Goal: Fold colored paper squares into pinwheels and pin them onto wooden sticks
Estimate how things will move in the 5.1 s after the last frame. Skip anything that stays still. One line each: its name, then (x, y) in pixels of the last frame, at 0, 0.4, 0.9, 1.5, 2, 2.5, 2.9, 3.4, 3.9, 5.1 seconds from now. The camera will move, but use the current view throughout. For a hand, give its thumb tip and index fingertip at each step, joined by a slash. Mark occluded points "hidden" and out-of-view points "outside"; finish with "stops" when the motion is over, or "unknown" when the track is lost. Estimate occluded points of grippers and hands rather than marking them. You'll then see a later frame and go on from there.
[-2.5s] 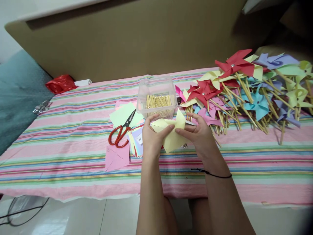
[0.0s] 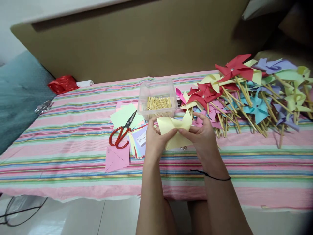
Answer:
left hand: (179, 128)/(163, 118) (177, 128)/(161, 119) (175, 127)/(158, 117) (163, 125)/(152, 117) (171, 125)/(154, 115) (178, 125)/(167, 117) (179, 126)/(166, 120) (182, 132)/(166, 117) (176, 125)/(159, 116) (178, 129)/(163, 116)

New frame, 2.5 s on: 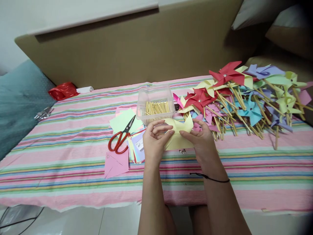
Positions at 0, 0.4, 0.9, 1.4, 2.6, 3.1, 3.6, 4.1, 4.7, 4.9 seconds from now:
yellow paper pinwheel: (178, 132) (178, 132) (176, 133) (173, 138) (175, 137) (175, 138) (175, 138) (178, 134) stops
left hand: (175, 130)/(164, 122) (177, 130)/(164, 124) (180, 136)/(164, 122) (174, 129)/(157, 121) (176, 133)/(161, 121) (177, 133)/(161, 121) (177, 134)/(161, 121) (167, 130)/(155, 121) (177, 132)/(161, 120) (177, 133)/(161, 123)
right hand: (180, 129)/(192, 119) (180, 129)/(193, 118) (180, 130)/(193, 119) (175, 135)/(185, 120) (176, 135)/(188, 120) (176, 135)/(187, 120) (176, 135)/(187, 120) (179, 131)/(192, 120) stops

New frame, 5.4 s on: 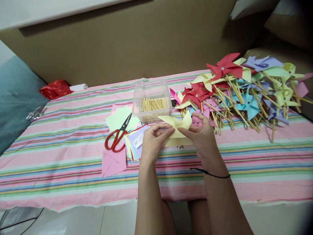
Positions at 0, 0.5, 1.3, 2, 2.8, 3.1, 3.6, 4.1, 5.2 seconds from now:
yellow paper pinwheel: (177, 128) (177, 129) (176, 128) (177, 128) (174, 130) (174, 132) (174, 132) (173, 132) (159, 120)
left hand: (175, 129)/(172, 128) (177, 130)/(168, 128) (177, 126)/(165, 126) (178, 125)/(159, 124) (175, 130)/(158, 124) (175, 131)/(158, 125) (175, 131)/(158, 124) (175, 132)/(160, 123) (157, 121)/(145, 125)
right hand: (178, 127)/(192, 115) (177, 127)/(191, 115) (176, 127)/(189, 115) (177, 127)/(189, 115) (175, 129)/(188, 114) (175, 129)/(188, 113) (175, 129)/(189, 113) (174, 131)/(189, 114) (167, 132)/(167, 129)

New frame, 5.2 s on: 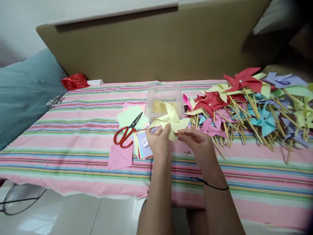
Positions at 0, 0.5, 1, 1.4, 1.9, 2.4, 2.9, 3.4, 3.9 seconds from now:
yellow paper pinwheel: (171, 122) (176, 122) (182, 124) (183, 125) (183, 125) (184, 124) (185, 140) (185, 142) (168, 127)
left hand: (170, 123)/(156, 124) (177, 125)/(161, 125) (181, 126)/(164, 126) (183, 126)/(165, 124) (184, 127)/(165, 125) (185, 127)/(165, 124) (186, 137)/(172, 128) (185, 142)/(172, 130) (166, 127)/(151, 124)
right hand: (179, 135)/(179, 131) (181, 129)/(183, 128) (184, 127)/(203, 123) (185, 127)/(204, 118) (185, 127)/(204, 118) (186, 128)/(203, 119) (186, 141)/(194, 126) (185, 142)/(194, 126) (193, 151)/(191, 151)

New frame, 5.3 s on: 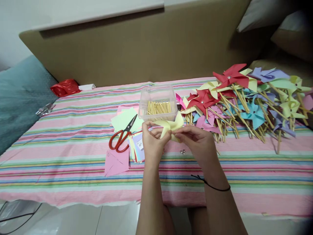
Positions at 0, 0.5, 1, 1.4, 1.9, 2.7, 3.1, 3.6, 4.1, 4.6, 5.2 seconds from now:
yellow paper pinwheel: (172, 127) (172, 128) (173, 128) (173, 128) (175, 129) (176, 129) (178, 129) (180, 131) (181, 132) (180, 130) (172, 129)
left hand: (172, 131)/(155, 125) (174, 131)/(155, 125) (175, 131)/(156, 125) (174, 131)/(156, 125) (176, 133)/(159, 126) (179, 132)/(160, 125) (178, 132)/(159, 126) (177, 132)/(158, 123) (179, 133)/(158, 121) (177, 132)/(159, 121) (170, 130)/(153, 122)
right hand: (176, 134)/(176, 134) (177, 133)/(178, 132) (178, 132)/(178, 132) (178, 132)/(177, 133) (178, 132)/(180, 133) (181, 131)/(183, 132) (180, 131)/(194, 116) (178, 132)/(196, 111) (181, 131)/(199, 111) (180, 132)/(200, 110) (183, 132)/(194, 114)

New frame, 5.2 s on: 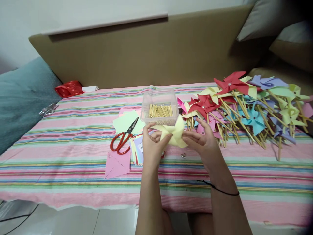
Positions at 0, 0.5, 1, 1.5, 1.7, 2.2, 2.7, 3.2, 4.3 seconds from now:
yellow paper pinwheel: (174, 133) (146, 132) (146, 133) (143, 135) (143, 135) (139, 149) (154, 144) (160, 142) (159, 147)
wooden stick: hidden hidden hidden hidden hidden (167, 132) (172, 141) (175, 138) (174, 141)
left hand: (172, 133)/(156, 124) (145, 131)/(131, 130) (140, 131)/(131, 129) (138, 131)/(128, 128) (139, 132)/(129, 127) (141, 135)/(140, 119) (158, 133)/(145, 115) (165, 133)/(148, 116) (156, 130)/(150, 117)
right hand: (185, 135)/(196, 118) (185, 127)/(188, 123) (155, 109)/(158, 107) (158, 118)/(161, 117) (156, 109)/(160, 110) (171, 137)/(167, 136) (179, 147)/(172, 142) (181, 144)/(175, 138) (186, 145)/(174, 140)

